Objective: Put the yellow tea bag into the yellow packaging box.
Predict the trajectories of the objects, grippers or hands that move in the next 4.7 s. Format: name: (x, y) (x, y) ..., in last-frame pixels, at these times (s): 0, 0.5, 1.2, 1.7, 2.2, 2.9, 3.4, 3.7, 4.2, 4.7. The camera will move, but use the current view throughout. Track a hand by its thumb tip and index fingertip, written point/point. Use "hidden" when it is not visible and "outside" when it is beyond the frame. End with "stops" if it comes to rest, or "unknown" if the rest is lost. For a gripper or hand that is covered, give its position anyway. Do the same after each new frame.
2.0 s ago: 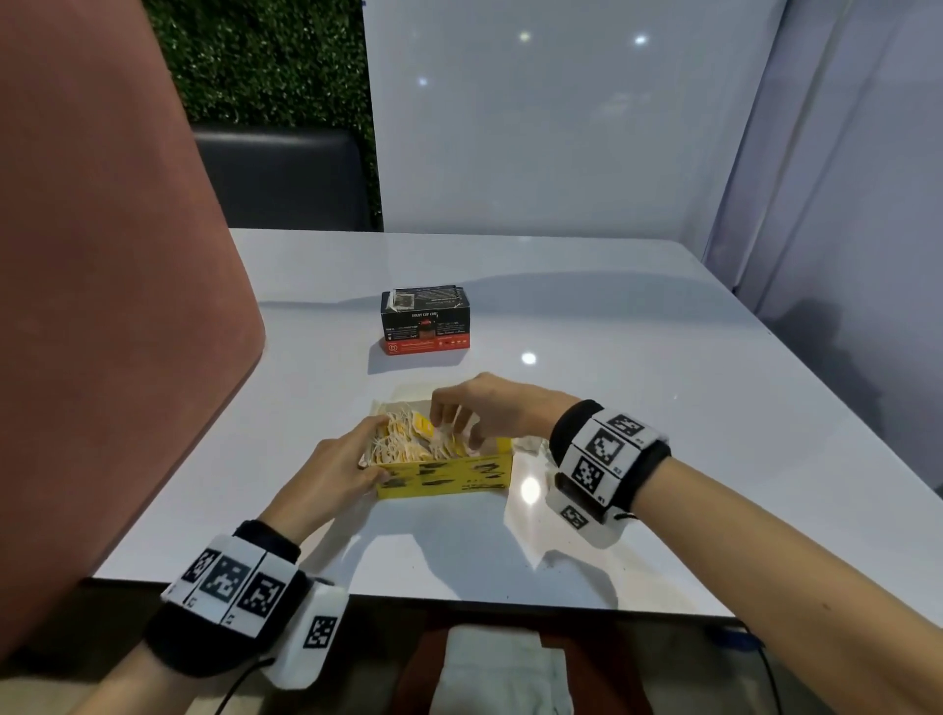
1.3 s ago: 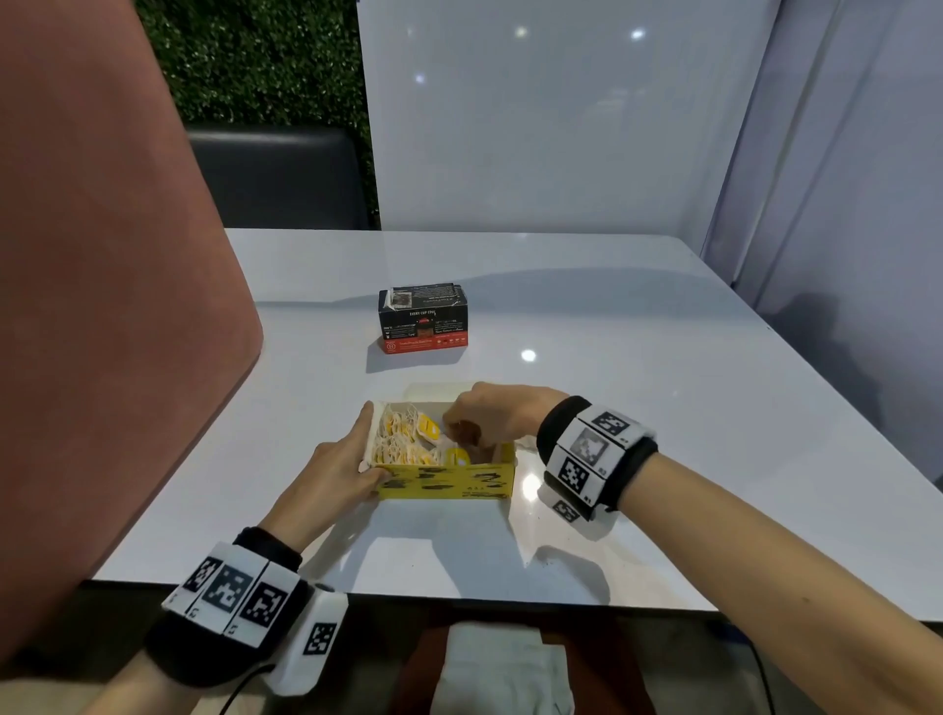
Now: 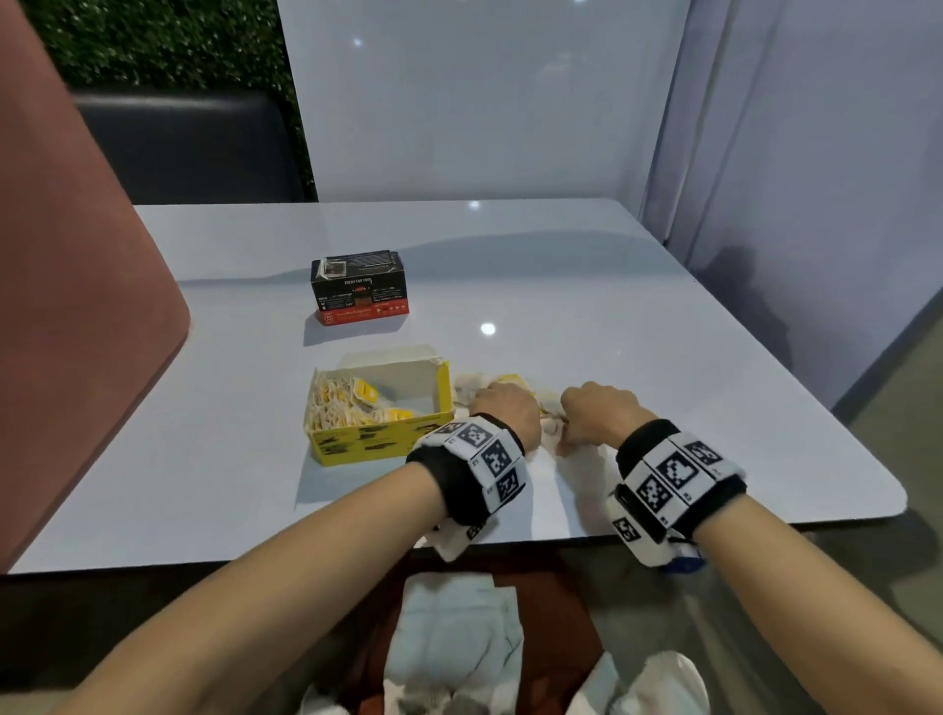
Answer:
yellow-tagged tea bag stack: (510, 388) (521, 404) (478, 466) (467, 481) (477, 470) (482, 460) (486, 440) (506, 442) (474, 448) (474, 449)
yellow-tagged tea bag: (554, 417) (570, 412) (470, 436) (484, 444) (525, 415) (513, 430) (485, 427) (504, 435) hidden hidden
yellow-tagged tea bag: hidden hidden (555, 403) (555, 403) hidden hidden hidden hidden (559, 403) (577, 367)
left hand: (517, 416)/(515, 406) (528, 421)/(511, 428) (489, 463)/(502, 446) (489, 451)/(498, 447) (483, 422)/(505, 444) (481, 398)/(528, 407) (504, 405)/(527, 386) (502, 424)/(530, 433) (480, 448)/(498, 439) (487, 460)/(498, 438)
right hand: (556, 444)/(570, 420) (571, 414)/(571, 397) (508, 449)/(474, 433) (480, 450)/(491, 437) (527, 417)/(536, 395) (517, 431)/(525, 405) (485, 428)/(505, 397) (500, 435)/(521, 395) (562, 408)/(568, 393) (586, 379)/(572, 375)

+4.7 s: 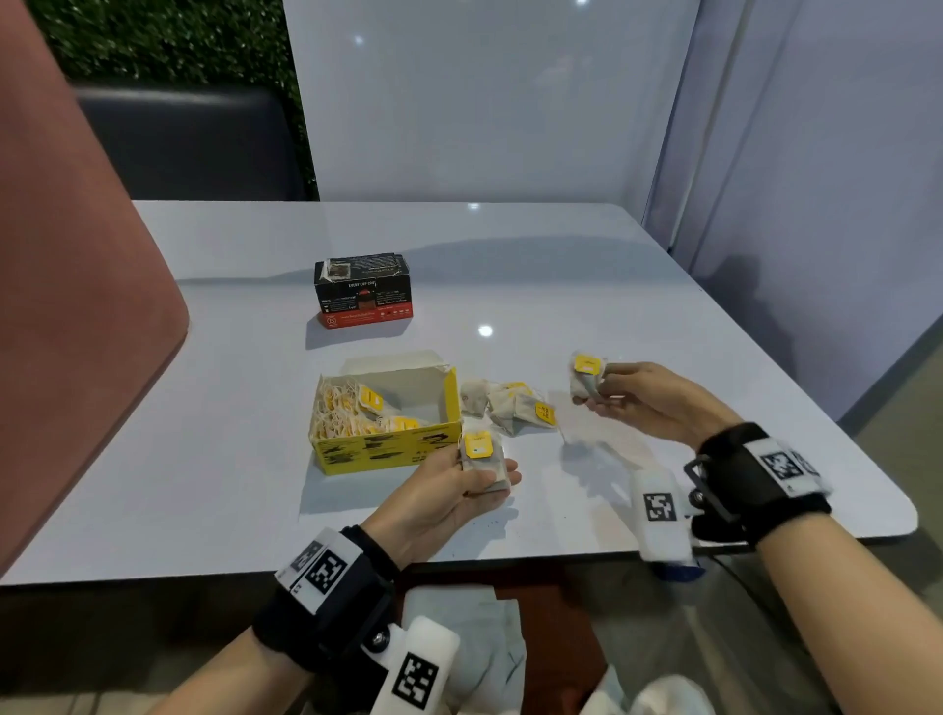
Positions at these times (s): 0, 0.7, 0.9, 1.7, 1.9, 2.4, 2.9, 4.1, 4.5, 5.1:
yellow-tagged tea bag stack: (482, 460) (493, 452) (492, 448) (438, 395) (402, 350) (398, 403) (396, 392) (385, 397) stops
yellow-tagged tea bag: (586, 377) (492, 443) (492, 441) hidden hidden hidden hidden hidden hidden hidden
yellow-tagged tea bag stack: hidden hidden hidden hidden hidden hidden hidden (525, 400) (521, 385) (433, 455)
left hand: (496, 472)/(506, 449) (504, 489)/(525, 440) (497, 487)/(526, 443) (441, 414)/(382, 331) (335, 379)/(322, 334) (303, 407)/(320, 379) (302, 405)/(320, 376) (304, 395)/(316, 366) (457, 387)/(485, 407) (454, 456)/(474, 450)
right hand: (596, 389)/(583, 385) (491, 469)/(503, 426) (496, 464)/(503, 413) (446, 402)/(428, 385) (407, 351)/(388, 340) (398, 402)/(388, 399) (421, 369)/(411, 366) (533, 433)/(539, 404) (531, 380)/(531, 380) (549, 381)/(538, 374)

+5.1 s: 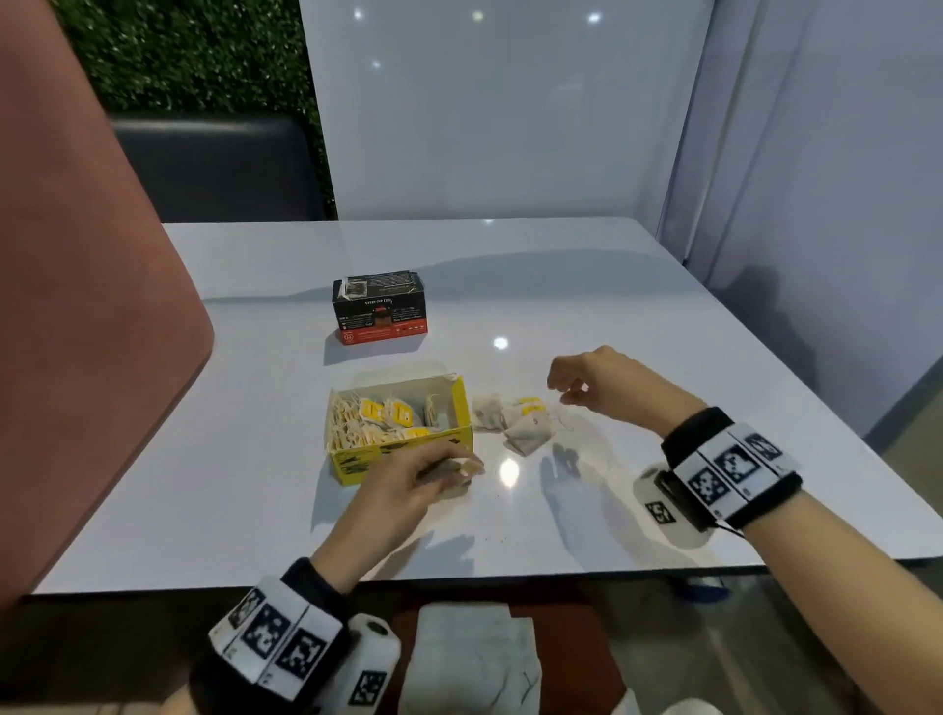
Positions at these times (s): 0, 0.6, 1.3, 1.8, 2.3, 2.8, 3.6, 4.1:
yellow-tagged tea bag stack: (446, 470) (467, 479) (489, 475) (473, 479) (482, 490) (499, 509) (465, 491) (481, 482)
yellow-tagged tea bag: (530, 431) (532, 409) (489, 465) hidden hidden hidden hidden hidden
yellow-tagged tea bag: hidden hidden hidden (521, 416) (521, 406) (499, 492) hidden hidden
yellow-tagged tea bag: (489, 413) (489, 413) (489, 413) (489, 413) (489, 413) (489, 413) (488, 410) (508, 453)
left hand: (467, 471)/(487, 466) (471, 455)/(499, 469) (485, 436)/(524, 436) (473, 470)/(497, 470) (467, 433)/(509, 476) (510, 472)/(536, 500) (476, 502)/(494, 478) (487, 498)/(515, 468)
right hand: (562, 396)/(551, 389) (543, 405)/(533, 399) (506, 455)/(488, 455) (533, 408)/(520, 398) (521, 423)/(522, 409) (509, 513)/(478, 467) (486, 398)/(482, 388) (515, 451)/(507, 435)

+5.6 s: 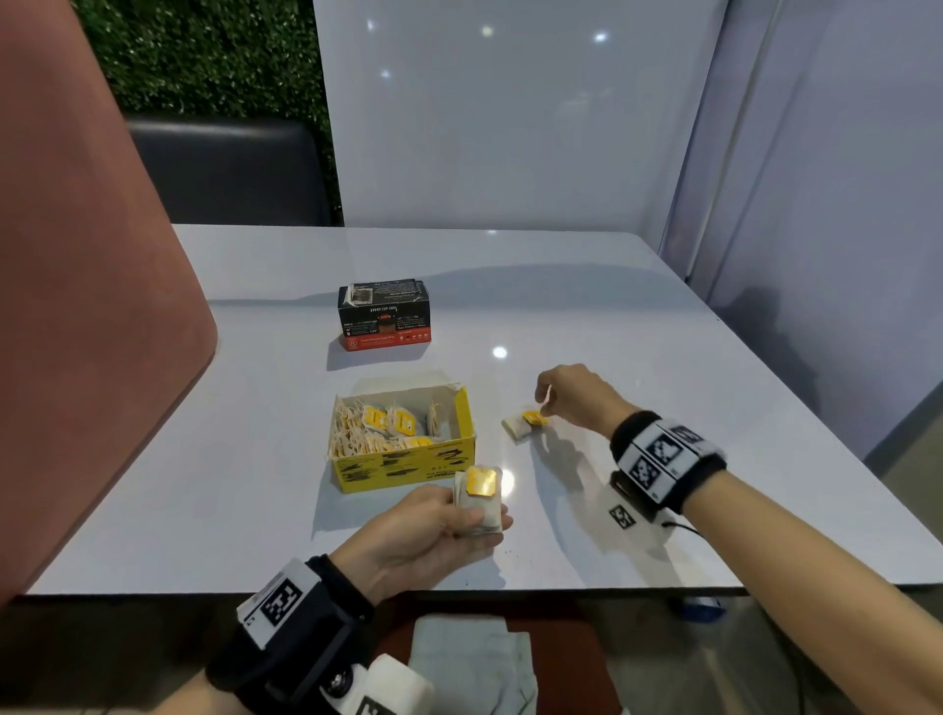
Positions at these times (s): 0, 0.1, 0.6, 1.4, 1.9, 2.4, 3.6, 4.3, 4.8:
yellow-tagged tea bag stack: (479, 500) (482, 502) (475, 505) (470, 500) (481, 477) (473, 352) (436, 415) (419, 408) (438, 409)
yellow-tagged tea bag: (525, 425) (524, 422) (517, 427) (468, 481) hidden hidden hidden hidden hidden
left hand: (489, 515)/(508, 503) (489, 518)/(510, 511) (476, 503)/(499, 494) (469, 488)/(497, 476) (509, 498)/(485, 435) (423, 385)/(426, 363) (414, 497)/(429, 440) (323, 394)/(324, 334) (372, 479)/(342, 380)
right hand: (545, 409)/(540, 401) (528, 413)/(519, 397) (524, 415)/(525, 420) (499, 527)/(487, 514) (482, 508)/(451, 459) (486, 351)/(465, 338) (428, 400)/(430, 401) (442, 380)/(415, 363) (449, 395)/(444, 375)

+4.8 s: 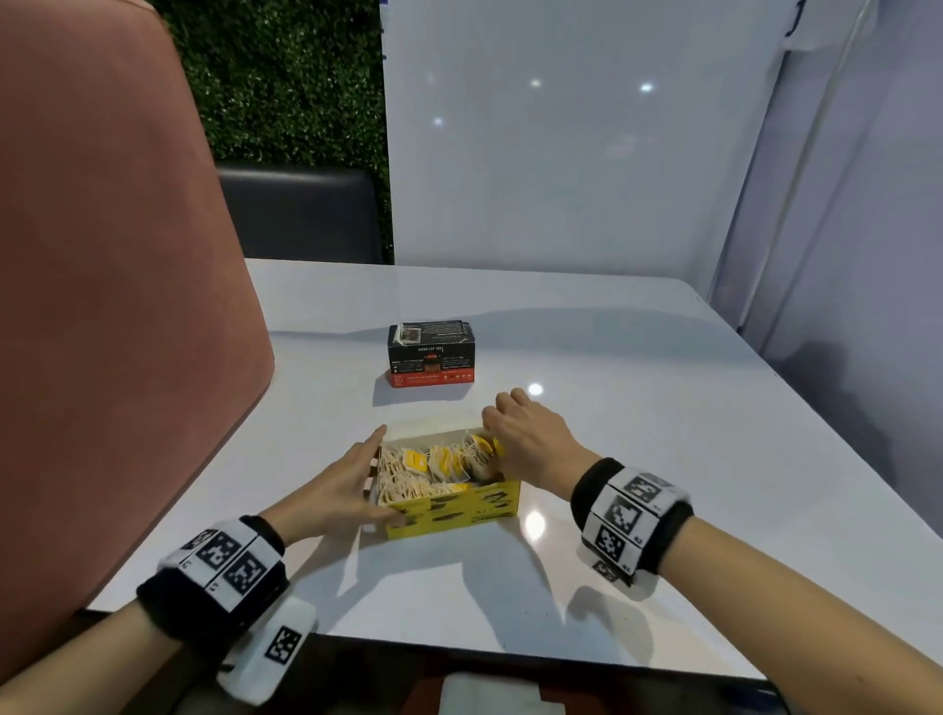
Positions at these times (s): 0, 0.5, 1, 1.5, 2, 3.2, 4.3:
yellow tea box: (448, 485) (466, 493) (477, 494) (476, 491) (482, 493) (480, 487) (498, 432)
black and red box: (432, 354) (432, 354) (432, 354) (432, 354) (432, 354) (432, 354) (508, 375)
yellow-tagged tea bag stack: (482, 456) (497, 468) (513, 477) (513, 477) hidden hidden hidden
left hand: (414, 524)/(389, 419) (428, 527)/(408, 420) (432, 521)/(415, 471) (433, 522)/(423, 471) (433, 515)/(412, 471) (439, 443)/(461, 400) (464, 378)/(492, 364)
right hand: (493, 441)/(489, 420) (488, 453)/(495, 441) (545, 421)/(555, 426) (531, 390)/(513, 392) (523, 495)/(500, 470) (523, 510)/(489, 466) (528, 442)/(492, 414)

